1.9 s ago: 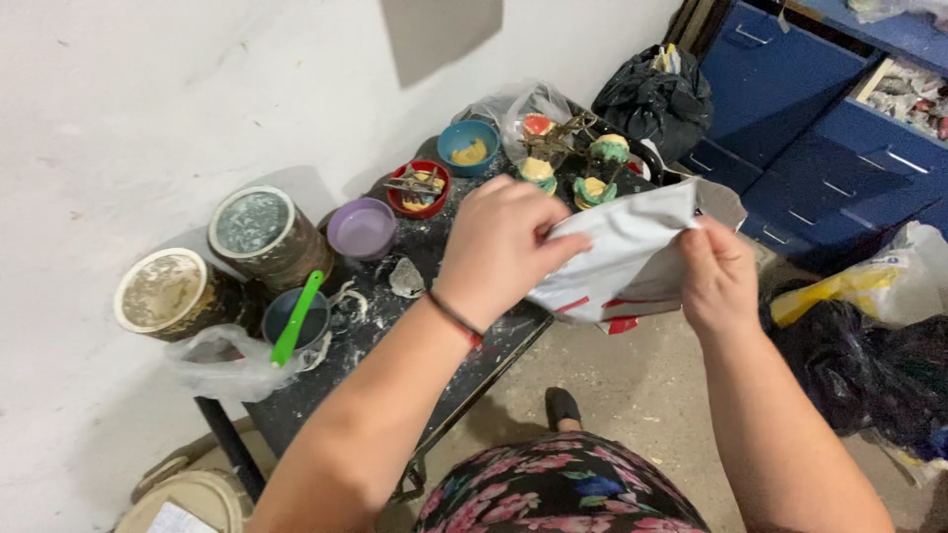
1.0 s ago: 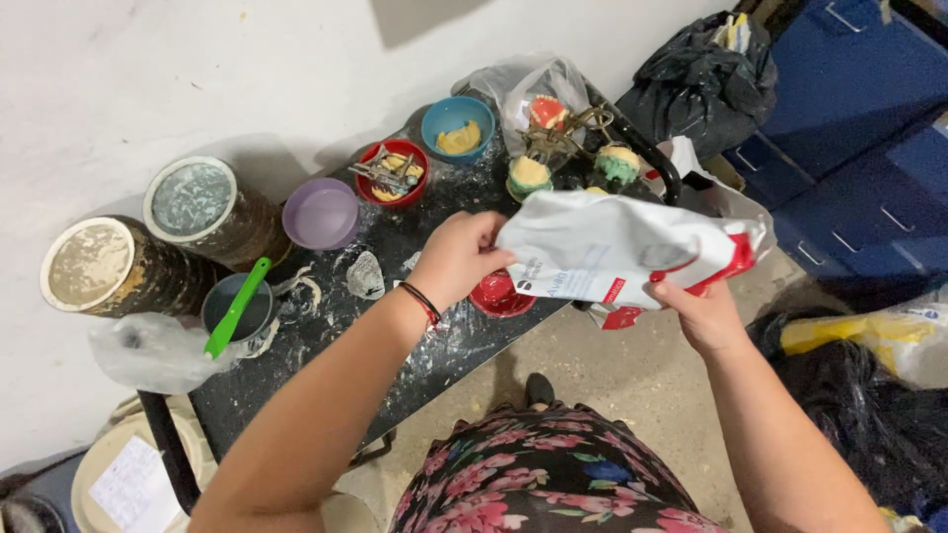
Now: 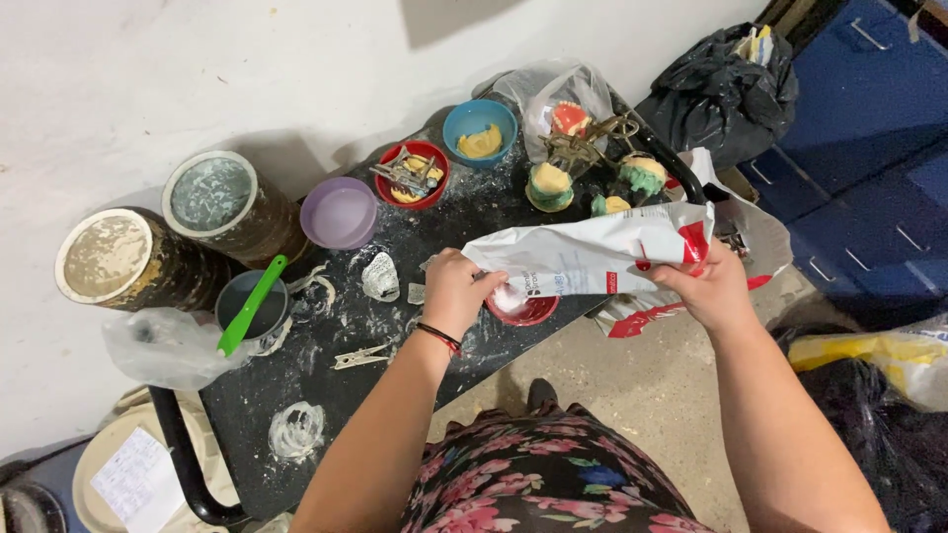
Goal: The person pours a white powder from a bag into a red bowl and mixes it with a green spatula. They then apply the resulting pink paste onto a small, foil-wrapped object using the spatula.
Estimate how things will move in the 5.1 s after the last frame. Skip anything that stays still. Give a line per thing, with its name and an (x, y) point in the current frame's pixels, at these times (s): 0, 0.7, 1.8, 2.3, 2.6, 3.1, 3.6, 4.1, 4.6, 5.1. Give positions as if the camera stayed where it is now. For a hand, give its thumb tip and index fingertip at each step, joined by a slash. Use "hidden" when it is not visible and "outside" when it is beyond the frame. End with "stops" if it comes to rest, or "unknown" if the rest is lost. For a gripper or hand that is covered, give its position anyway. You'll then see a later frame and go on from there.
white and red powder bag: (590, 249) (586, 249) (600, 245) (593, 243) (612, 250) (664, 292) (530, 294) (225, 369) (216, 347) (209, 374)
red mixing bowl: (520, 301) (520, 301) (520, 301) (520, 301) (520, 301) (520, 301) (508, 307) (497, 313) (424, 349) (292, 399)
left hand: (505, 279)/(478, 285) (502, 275)/(477, 281) (504, 268)/(477, 273) (503, 267)/(474, 271) (511, 258)/(493, 255) (625, 243)/(633, 231) (422, 289)/(471, 256) (110, 394)/(126, 354) (254, 398)/(208, 370) (313, 388)/(350, 360)
right hand: (650, 275)/(669, 245) (650, 271)/(667, 249) (653, 267)/(669, 249) (651, 264)/(668, 243) (649, 286)/(663, 255) (644, 349)/(648, 332) (572, 307)/(578, 307) (558, 292)/(553, 311) (502, 315)/(490, 301) (380, 269)/(374, 227)

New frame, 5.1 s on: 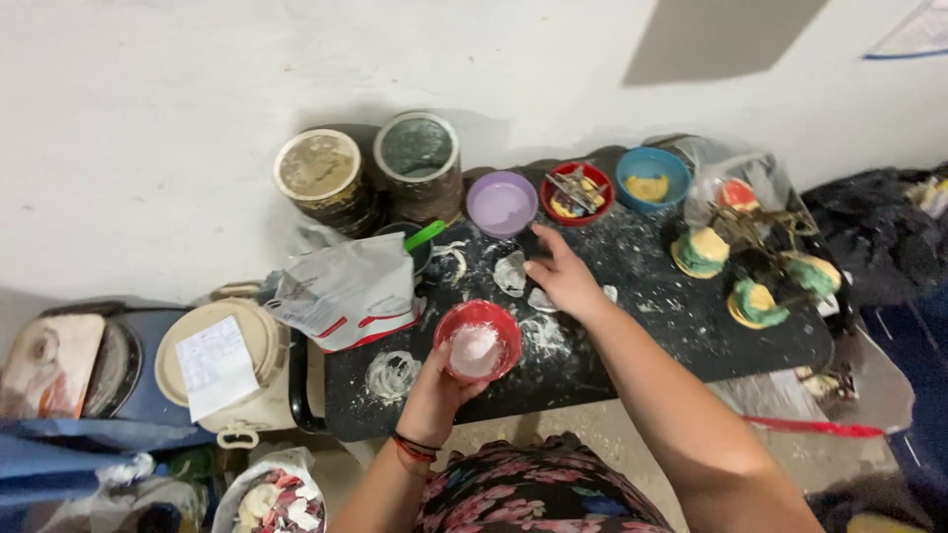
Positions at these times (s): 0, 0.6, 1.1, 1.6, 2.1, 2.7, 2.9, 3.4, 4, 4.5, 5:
red mixing bowl: (477, 342) (450, 326) (401, 394) outside outside outside outside outside (497, 486) (539, 420) (525, 402)
purple bowl: (501, 203) (525, 213) (544, 288) (398, 410) outside outside outside (547, 418) (589, 348) (610, 316) (536, 244)
left hand: (446, 342)/(472, 333) (424, 334)/(458, 315) (410, 370)/(442, 345) outside outside outside outside (431, 464)/(462, 424) (472, 387)/(507, 356) (492, 359)/(523, 329) (471, 389)/(501, 356)
right hand: (526, 264)/(532, 226) (538, 259)/(551, 253) (578, 334)/(596, 320) (460, 421)/(454, 402) outside outside outside (593, 455)/(623, 448) (631, 388)/(662, 383) (649, 353)/(684, 350) (561, 280)/(573, 279)

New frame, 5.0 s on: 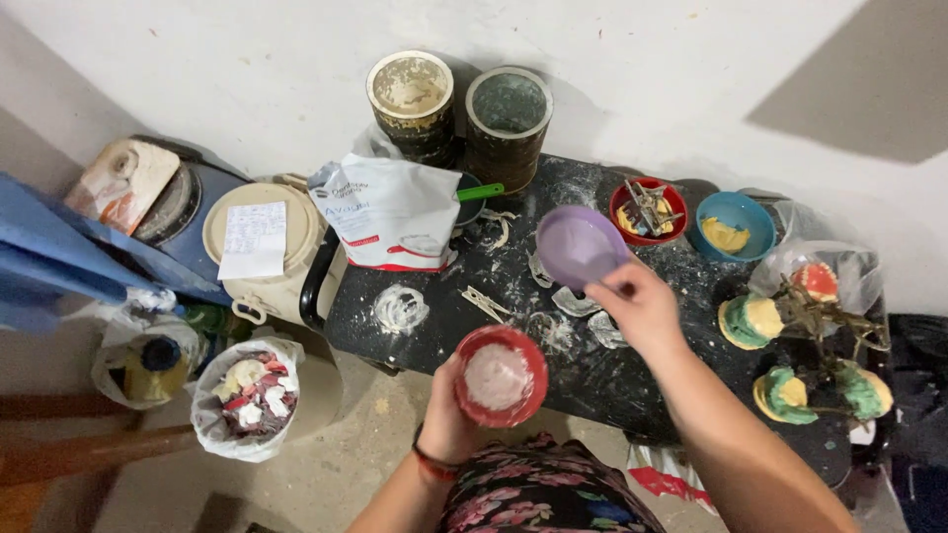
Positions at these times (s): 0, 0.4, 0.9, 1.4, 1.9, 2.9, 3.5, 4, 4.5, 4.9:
red mixing bowl: (499, 376) (409, 363) (397, 336) (432, 314) (525, 330) (609, 360) (609, 365) (588, 349) (583, 356) (580, 351)
purple bowl: (581, 247) (566, 181) stops
green spatula: (480, 192) (480, 192) (480, 192) (534, 190) (536, 330) (636, 359) (628, 342) (603, 369) (575, 362) (570, 353)
left hand: (460, 354)/(501, 337) (367, 340)/(408, 329) (362, 301)/(409, 304) (396, 284)/(438, 287) (503, 289)/(546, 304) (591, 308)/(623, 319) (592, 308)/(625, 328) (569, 293)/(597, 315) (584, 298)/(602, 325) (577, 293)/(596, 317)
right hand: (590, 291)/(602, 296) (558, 214)/(564, 219) (499, 235)/(474, 205) (534, 225)/(551, 206) (574, 360)/(567, 365) (685, 378)/(675, 393) (669, 353)/(664, 368) (645, 376)/(641, 395) (612, 371)/(606, 380) (601, 366)/(602, 380)

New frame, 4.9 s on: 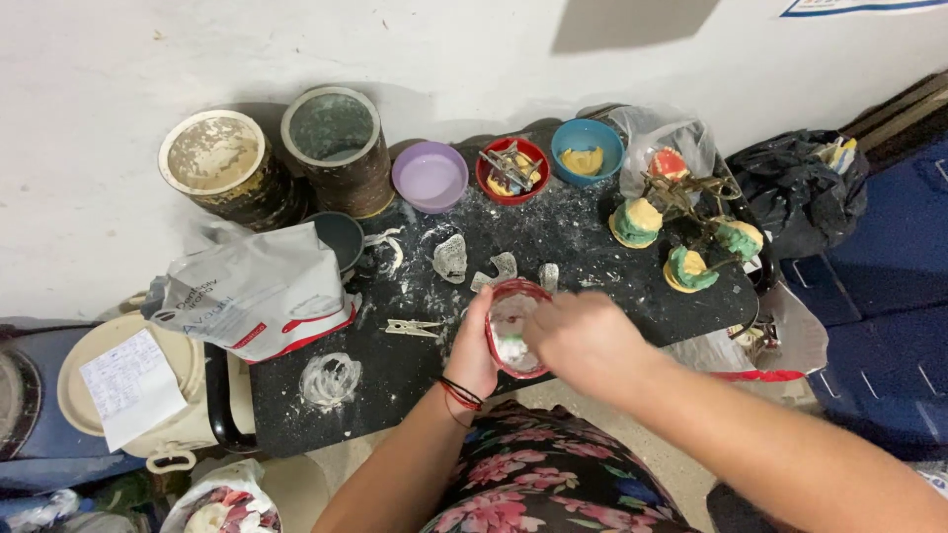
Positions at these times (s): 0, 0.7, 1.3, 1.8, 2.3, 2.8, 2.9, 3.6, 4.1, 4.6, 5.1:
red mixing bowl: (520, 327) (445, 315) (416, 323) (462, 323) (478, 325) (476, 325) (476, 325) (454, 333) (420, 342) (470, 324) (512, 319)
purple bowl: (430, 176) (430, 176) (451, 185) (522, 266) (539, 280) (537, 285) (536, 285) (471, 213) (437, 175) stops
green spatula: (512, 338) (492, 326) (466, 335) (513, 346) (532, 354) (530, 354) (529, 354) (502, 359) (467, 361) (479, 347) (536, 345)
left hand: (491, 278)/(518, 288) (398, 300)/(423, 285) (361, 307)/(398, 287) (412, 300)/(446, 282) (436, 292)/(473, 280) (433, 292)/(471, 281) (431, 292)/(469, 281) (404, 307)/(444, 294) (371, 323)/(405, 305) (429, 301)/(456, 281) (481, 291)/(501, 268)
right hand: (544, 332)/(550, 344) (479, 255)/(477, 250) (465, 242)/(483, 224) (538, 319)/(564, 295) (566, 331)/(593, 316) (563, 334)/(591, 322) (563, 334)/(591, 325) (489, 259)/(505, 244) (438, 216)/(452, 200) (514, 343)/(518, 343) (557, 350)/(562, 350)

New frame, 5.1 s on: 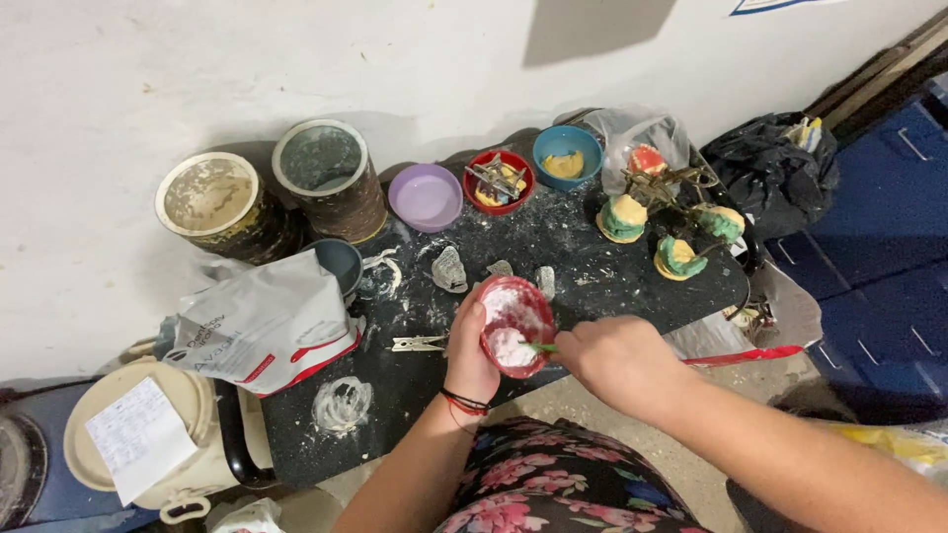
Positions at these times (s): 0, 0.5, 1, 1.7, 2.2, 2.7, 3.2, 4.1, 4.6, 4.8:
red mixing bowl: (515, 326) (518, 312) (526, 305) (553, 330) (537, 309) (535, 306) (525, 291) (537, 303) (562, 324) (555, 306)
green spatula: (542, 348) (547, 337) (554, 326) (571, 282) (574, 292) (552, 302) (546, 348) (554, 287) (575, 287) (590, 263)
left hand: (483, 301)/(499, 278) (488, 283)/(497, 269) (506, 281)/(506, 263) (569, 311)/(561, 289) (533, 288)/(520, 275) (514, 295)/(498, 264) (507, 279)/(492, 246) (539, 289)/(531, 257) (538, 298)/(542, 285) (565, 305)/(537, 272)
right hand: (563, 350)/(567, 349) (572, 346)/(589, 347) (577, 337)/(584, 329) (584, 280)/(581, 273) (594, 311)/(602, 306) (564, 317)/(566, 305) (538, 371)/(520, 348) (586, 298)/(576, 283) (593, 285)/(587, 273) (623, 268)/(617, 254)

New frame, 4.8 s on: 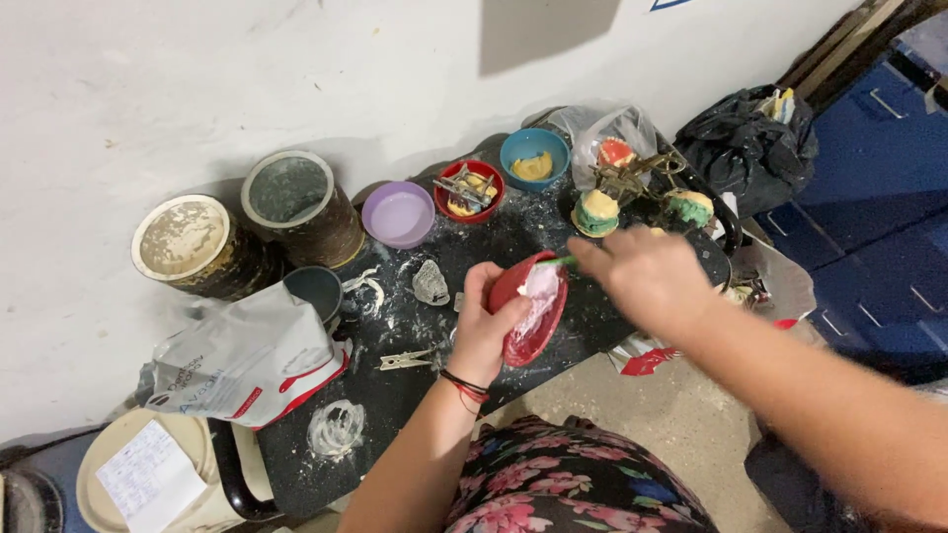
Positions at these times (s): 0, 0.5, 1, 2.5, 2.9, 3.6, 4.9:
red mixing bowl: (530, 308) (531, 297) (526, 299) (553, 330) (562, 317) (545, 297) (537, 288)
green spatula: (560, 262) (568, 288) (588, 304) (557, 283) (562, 280) (535, 304) (540, 305)
left hand: (538, 306)/(511, 275) (499, 276)/(520, 261) (503, 277)/(520, 262) (549, 299)/(557, 285) (549, 320)/(548, 267) (517, 281)/(525, 251) (538, 276)/(528, 241)
right hand: (591, 263)/(585, 250) (605, 281)/(570, 277) (622, 318)/(612, 301) (567, 285)/(555, 284) (585, 276)/(589, 269) (580, 339)/(567, 325) (586, 327)/(568, 316)

